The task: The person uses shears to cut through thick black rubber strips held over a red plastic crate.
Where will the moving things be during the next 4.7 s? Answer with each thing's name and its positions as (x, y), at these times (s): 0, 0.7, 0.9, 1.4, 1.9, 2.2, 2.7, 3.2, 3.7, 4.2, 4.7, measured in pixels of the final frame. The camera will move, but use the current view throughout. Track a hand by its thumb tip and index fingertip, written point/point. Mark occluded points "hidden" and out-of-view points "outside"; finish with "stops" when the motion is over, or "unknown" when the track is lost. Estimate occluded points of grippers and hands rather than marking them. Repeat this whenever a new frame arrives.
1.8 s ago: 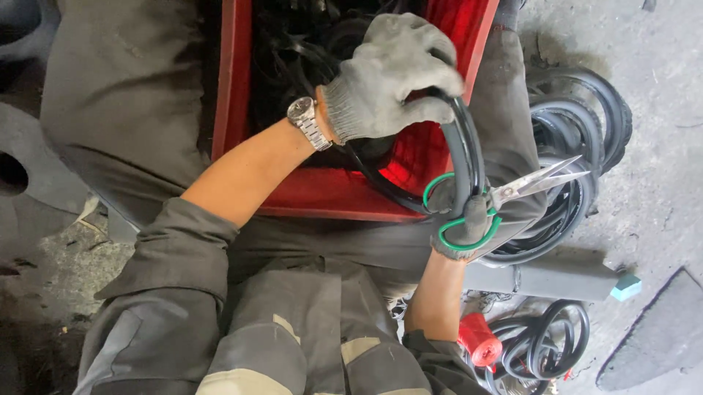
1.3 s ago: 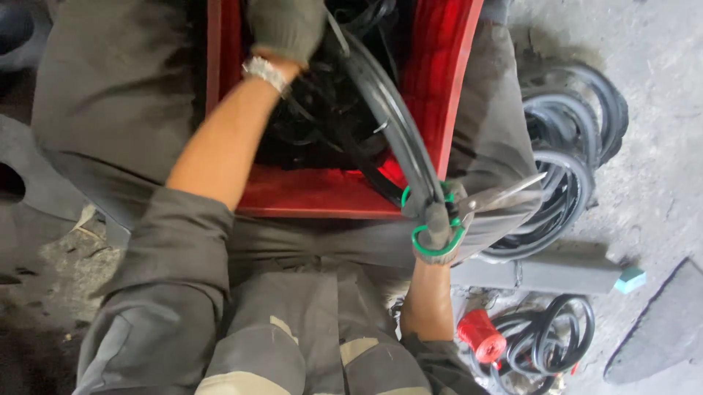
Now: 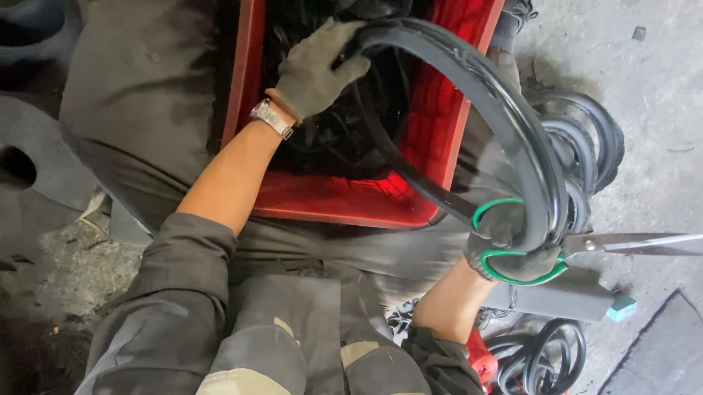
green-handled shears: (573, 245) (541, 205) (500, 151) (435, 161) (432, 185) (420, 177) (382, 180) (376, 177) (377, 172) (377, 170) (380, 162)
thick black rubber ring: (478, 121) (463, 83) (424, 80) (369, 89) (360, 94) (379, 87) (372, 97) (376, 98) stops
left hand: (362, 68)/(354, 30) (359, 36)/(368, 53) (349, 45)/(371, 50) (332, 41)/(387, 44) (319, 25)/(373, 48) (343, 31)/(404, 72) (344, 49)/(368, 60) (352, 62)/(361, 67) (355, 70)/(367, 80) (355, 69)/(369, 78) (357, 60)/(381, 74)
right hand: (487, 207)/(485, 185) (508, 197)/(499, 142) (459, 157)/(466, 133) (404, 157)/(400, 141) (414, 187)/(419, 195) (405, 198)/(416, 195) (371, 198)/(387, 186) (365, 196)/(382, 189) (366, 188)/(386, 182) (365, 187)/(384, 180) (370, 181)/(385, 176)

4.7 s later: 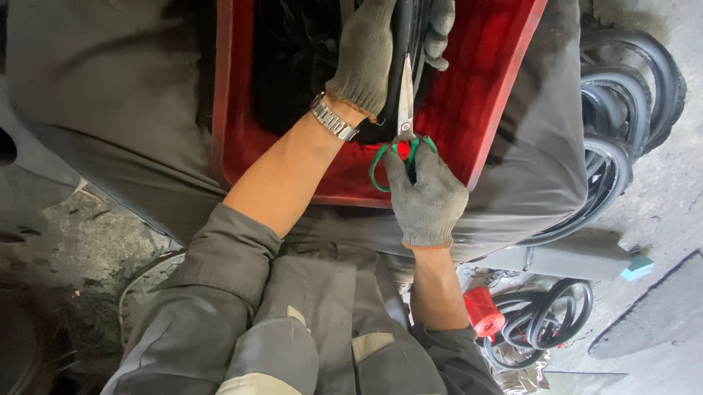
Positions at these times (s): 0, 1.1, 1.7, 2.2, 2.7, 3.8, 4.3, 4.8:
green-handled shears: (405, 129) (403, 142) (398, 135) (402, 130) (404, 123) (416, 95) (425, 84) (411, 144)
thick black rubber ring: (406, 44) (403, 51) (397, 54) (400, 54) (402, 52) (407, 50) (411, 47) (400, 57)
left hand: outside/(412, 15) outside/(417, 18) outside/(421, 24) outside/(427, 24) outside/(431, 27) outside/(437, 43) outside/(434, 35) outside/(416, 14)
right hand: (391, 152)/(410, 147) (391, 163)/(410, 154) (384, 155)/(405, 150) (389, 151)/(408, 147) (390, 146)/(409, 143) (397, 125)/(423, 122) (411, 117)/(434, 114) (400, 166)/(420, 155)

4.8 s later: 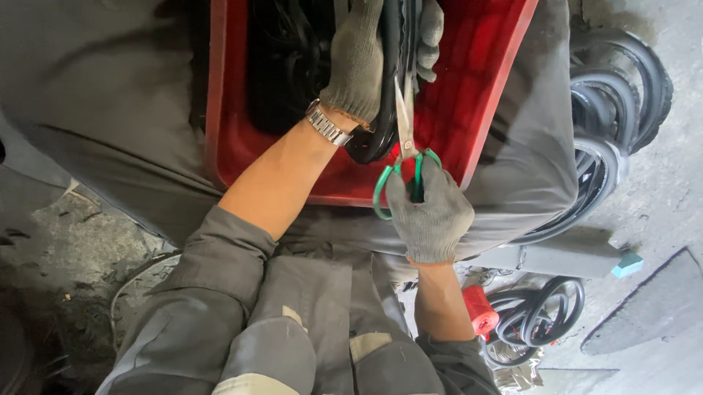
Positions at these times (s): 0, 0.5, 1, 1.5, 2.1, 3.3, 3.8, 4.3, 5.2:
green-handled shears: (408, 147) (406, 136) (408, 126) (412, 116) (413, 109) (418, 103) (408, 142) (414, 151) (407, 128)
thick black rubber ring: (395, 60) (397, 63) (398, 62) (401, 63) (401, 63) (400, 61) (388, 66) (410, 60) (402, 60)
left hand: outside/(411, 18) outside/(420, 18) outside/(427, 32) (384, 3)/(428, 48) (384, 4)/(426, 47) (377, 4)/(439, 29) outside outside/(445, 21) (385, 3)/(432, 26)
right hand: (397, 168)/(416, 157) (394, 158)/(415, 147) (393, 151)/(416, 143) (397, 144)/(423, 130) (395, 138)/(422, 130) (406, 132)/(433, 113) (397, 167)/(422, 145) (398, 174)/(425, 155) (391, 150)/(421, 137)

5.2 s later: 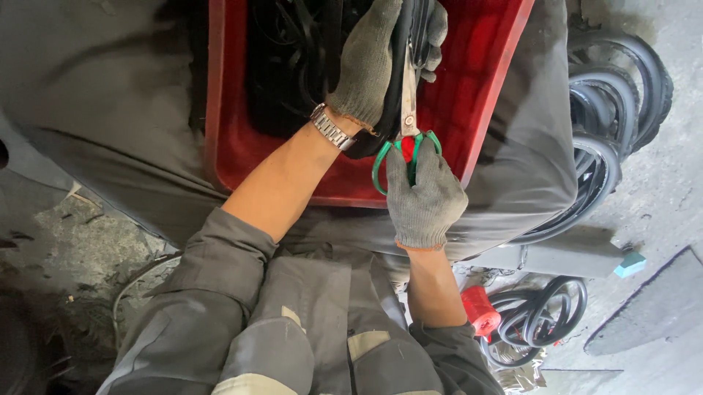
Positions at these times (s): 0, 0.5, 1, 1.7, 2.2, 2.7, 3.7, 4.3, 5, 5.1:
green-handled shears: (409, 124) (414, 118) (414, 103) (425, 101) (428, 126) (419, 147) (412, 151) (408, 132) (415, 138) (416, 138)
left hand: outside/(434, 21) (391, 0)/(432, 23) outside/(438, 29) (397, 3)/(438, 42) outside/(435, 17) outside/(429, 13) outside/(431, 22) (384, 8)/(425, 21) outside/(424, 16) outside/(424, 21)
right hand: (393, 146)/(423, 134) (395, 143)/(427, 126) (392, 128)/(426, 115) (408, 129)/(434, 114) (411, 151)/(429, 134) (419, 173)/(424, 150) (397, 173)/(423, 154) (391, 153)/(420, 138) (402, 159)/(429, 137) (403, 158)/(430, 137)

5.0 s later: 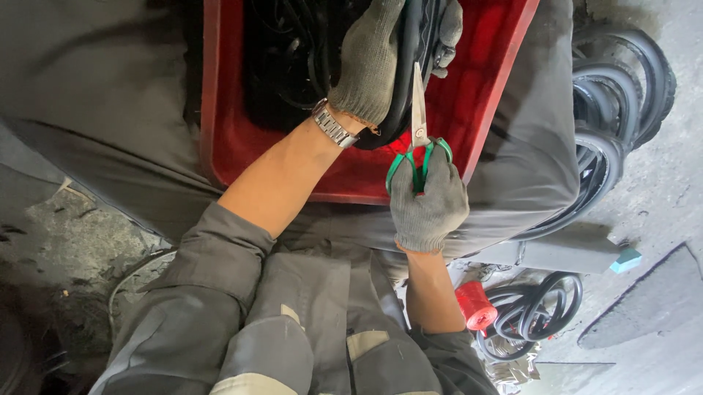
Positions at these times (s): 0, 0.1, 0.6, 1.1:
left hand: outside/(433, 7) outside/(432, 13) outside/(437, 15) outside/(435, 23)

